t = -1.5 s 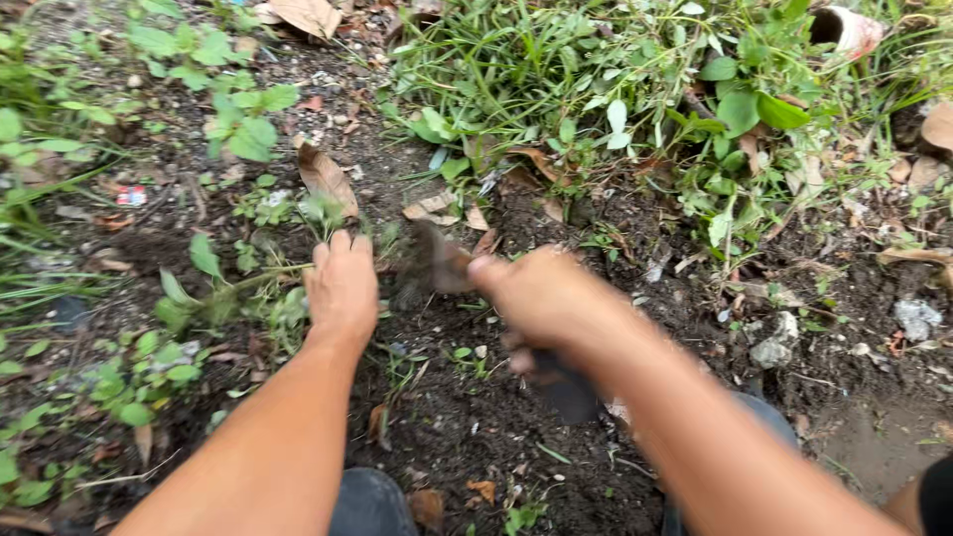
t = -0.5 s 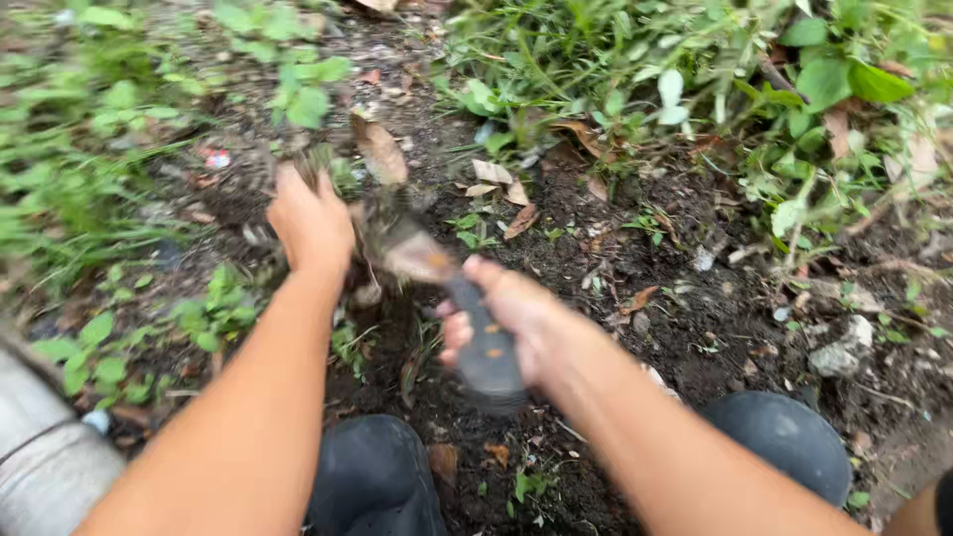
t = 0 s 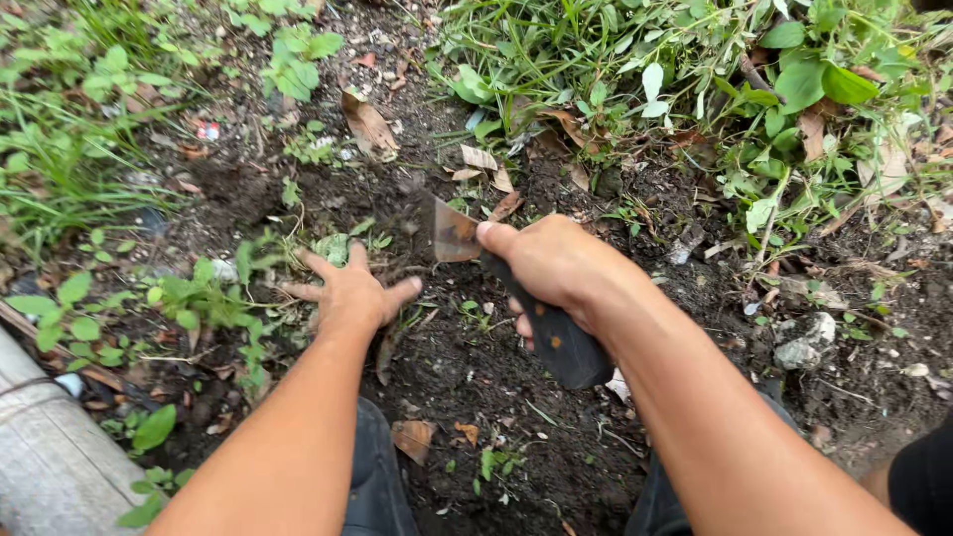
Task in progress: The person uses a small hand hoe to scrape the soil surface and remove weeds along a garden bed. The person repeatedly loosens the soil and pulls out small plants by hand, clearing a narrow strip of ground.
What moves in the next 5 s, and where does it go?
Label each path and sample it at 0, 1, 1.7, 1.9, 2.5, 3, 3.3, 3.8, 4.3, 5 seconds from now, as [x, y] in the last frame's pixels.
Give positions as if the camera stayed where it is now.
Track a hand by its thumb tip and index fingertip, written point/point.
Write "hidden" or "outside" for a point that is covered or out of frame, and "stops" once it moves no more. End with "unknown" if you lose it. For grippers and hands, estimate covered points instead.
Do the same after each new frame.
metal scraper with black handle: [514, 283] [473, 286] [650, 158] [821, 31] [676, 56] [394, 243] [344, 327] [267, 376] [228, 361] [184, 380]
bunch of leafy weeds: [328, 265] [267, 307] [532, 23] outside hidden hidden hidden hidden hidden hidden
bunch of small weeds with roots: [201, 298] [201, 298] [201, 298] [201, 298] [201, 298] [201, 298] [201, 298] [97, 318] outside outside
left hand: [405, 292]/[363, 254] [347, 296]/[310, 283] [554, 44]/[528, 24] outside [512, 88]/[502, 59] [313, 292]/[301, 250] [190, 317]/[181, 259] [150, 291]/[176, 304] [63, 299]/[54, 302] [24, 356]/[46, 386]
right hand: [482, 229]/[507, 285] [439, 240]/[468, 297] [670, 93]/[646, 156] outside/[794, 60] [701, 23]/[658, 96] [380, 205]/[408, 262] [311, 291]/[339, 331] [225, 332]/[262, 384] [175, 319]/[224, 363] [133, 327]/[188, 371]

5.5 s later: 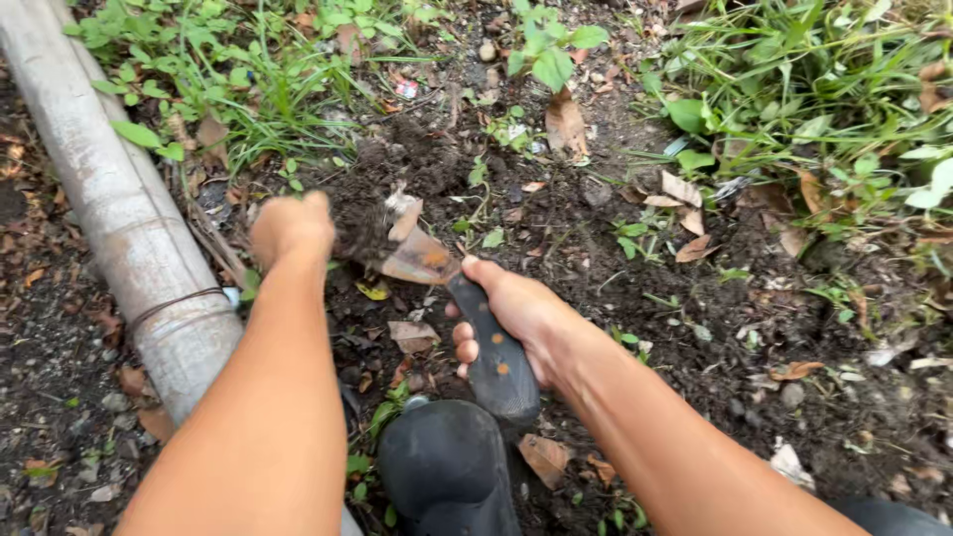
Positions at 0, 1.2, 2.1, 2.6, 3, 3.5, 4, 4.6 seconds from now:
metal scraper with black handle: [469, 305] [512, 387] [466, 423] [484, 417] [474, 386] [518, 378] [536, 396] [497, 442]
bunch of small weeds with roots: [320, 231] hidden [331, 348] [325, 333] [334, 284] [328, 303] [318, 355] [282, 381]
left hand: [312, 203]/[297, 222] [336, 372]/[319, 336] [347, 350]/[339, 362] [357, 336]/[326, 311] [320, 294]/[316, 287] [321, 287]/[325, 278] [350, 357]/[331, 343] [303, 354]/[297, 364]
right hand: [465, 262]/[450, 310] [476, 340]/[495, 384] [436, 376]/[458, 426] [450, 362]/[480, 408] [464, 343]/[448, 400] [496, 320]/[512, 377] [510, 336]/[529, 392] [449, 390]/[483, 440]

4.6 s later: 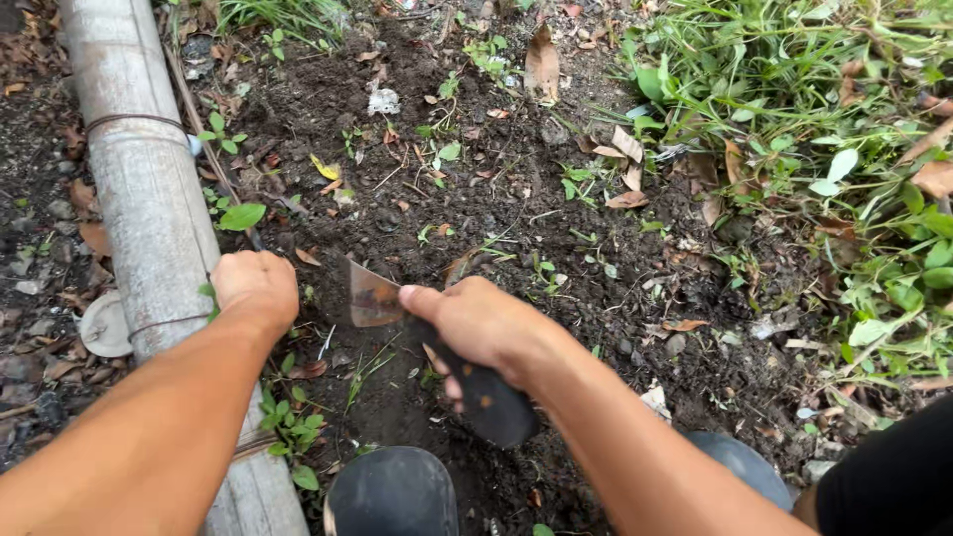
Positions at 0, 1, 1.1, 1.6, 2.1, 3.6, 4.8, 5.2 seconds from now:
metal scraper with black handle: [439, 345] [570, 207] [625, 198] [656, 112] [563, 92] outside outside outside
bunch of small weeds with roots: [246, 283] [413, 133] [450, 122] [547, 12] [511, 20] outside outside outside
left hand: [271, 264]/[265, 274] [417, 99]/[403, 100] [459, 91]/[444, 91] [553, 39]/[567, 32] [491, 27]/[505, 25] outside outside outside
right hand: [400, 288]/[426, 342] [552, 154]/[574, 222] [615, 132]/[618, 200] [662, 52]/[653, 105] [572, 46]/[548, 88] outside outside outside

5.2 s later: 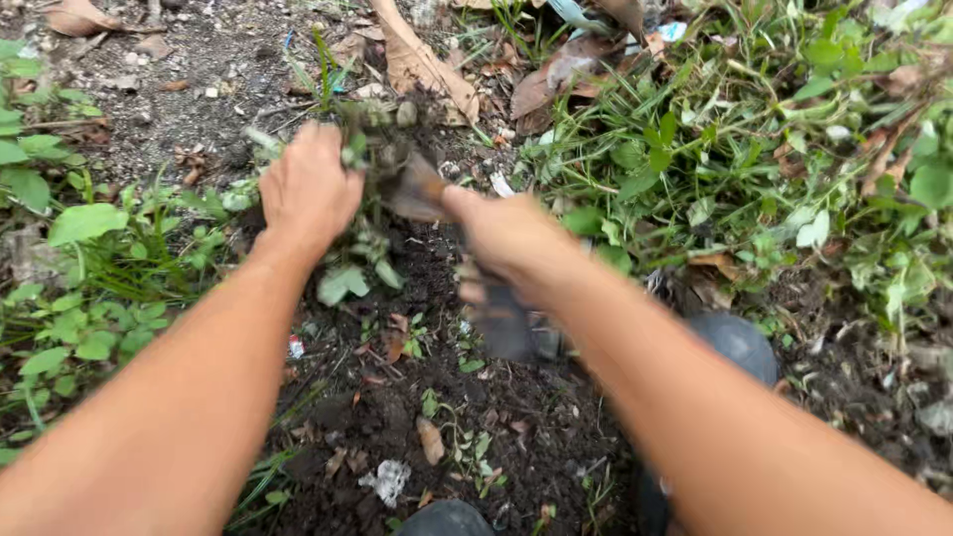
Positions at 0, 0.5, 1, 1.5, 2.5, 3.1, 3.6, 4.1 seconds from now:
metal scraper with black handle: [465, 246] [476, 229] [441, 219] [482, 240] [583, 286] [666, 388] outside outside
bunch of small weeds with roots: [357, 201] [355, 170] [356, 159] [359, 163] [421, 221] [465, 252] outside [789, 41]
left hand: [360, 175]/[344, 152] [340, 102]/[323, 88] [341, 107]/[320, 124] [354, 132]/[323, 99] [404, 173]/[381, 174] [517, 259]/[493, 238] [824, 59]/outside [779, 141]/[771, 65]
right hand: [449, 192]/[465, 242] [458, 169]/[461, 224] [417, 187]/[458, 219] [467, 189]/[483, 246] [569, 240]/[586, 295] [643, 329]/[647, 377] outside/[931, 265] outside

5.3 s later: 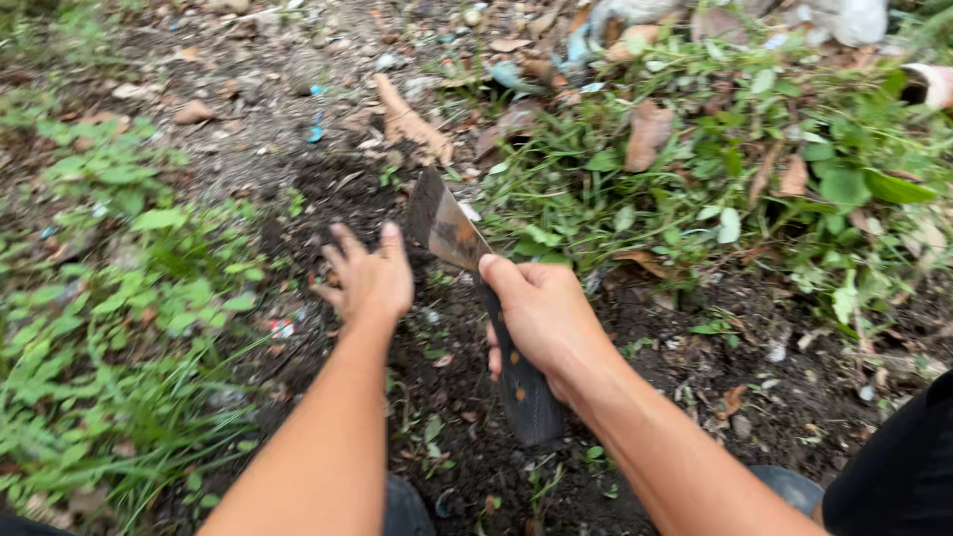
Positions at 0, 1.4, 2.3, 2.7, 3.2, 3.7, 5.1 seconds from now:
metal scraper with black handle: [488, 298] [368, 373] [306, 357] [335, 361] [333, 310] [328, 289] [365, 317]
clump of long grass: [156, 424] [107, 417] [160, 366] [151, 347] [137, 313] [114, 300] [201, 394]
left hand: [393, 229]/[386, 244] [246, 313]/[235, 332] [242, 281]/[234, 287] [233, 294]/[227, 298] [238, 278]/[238, 292] [250, 253]/[247, 265] [226, 400]/[166, 429]
right hand: [486, 260]/[486, 308] [348, 330]/[362, 383] [299, 306]/[318, 346] [302, 322]/[325, 364] [320, 307]/[352, 325] [298, 269]/[340, 281] [338, 286]/[368, 319]

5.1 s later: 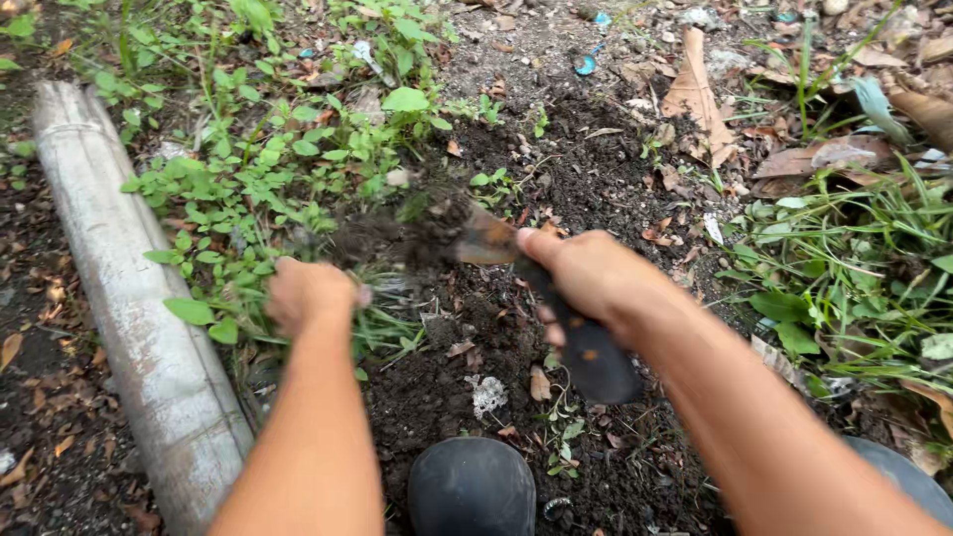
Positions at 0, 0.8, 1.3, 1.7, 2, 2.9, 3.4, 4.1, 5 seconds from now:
metal scraper with black handle: [539, 283] [541, 302] [488, 333] [510, 357] [458, 397] [442, 384] [437, 346] [549, 244] [570, 264]
clump of long grass: [365, 283] [359, 314] [347, 295] [337, 342] [339, 338] [287, 336] [302, 315] [384, 225] [449, 157]
left hand: [354, 274]/[298, 271] [347, 291]/[328, 305] [314, 261]/[294, 271] [347, 295]/[321, 333] [357, 295]/[343, 326] [311, 315]/[280, 333] [285, 294]/[279, 321] [376, 164]/[382, 193] [496, 186]/[479, 142]
right hand: [529, 237]/[541, 287] [518, 248]/[533, 299] [483, 286]/[473, 332] [466, 306]/[505, 360] [427, 340]/[439, 394] [414, 326]/[425, 379] [437, 301]/[424, 350] [532, 196]/[547, 251] [549, 208]/[554, 259]

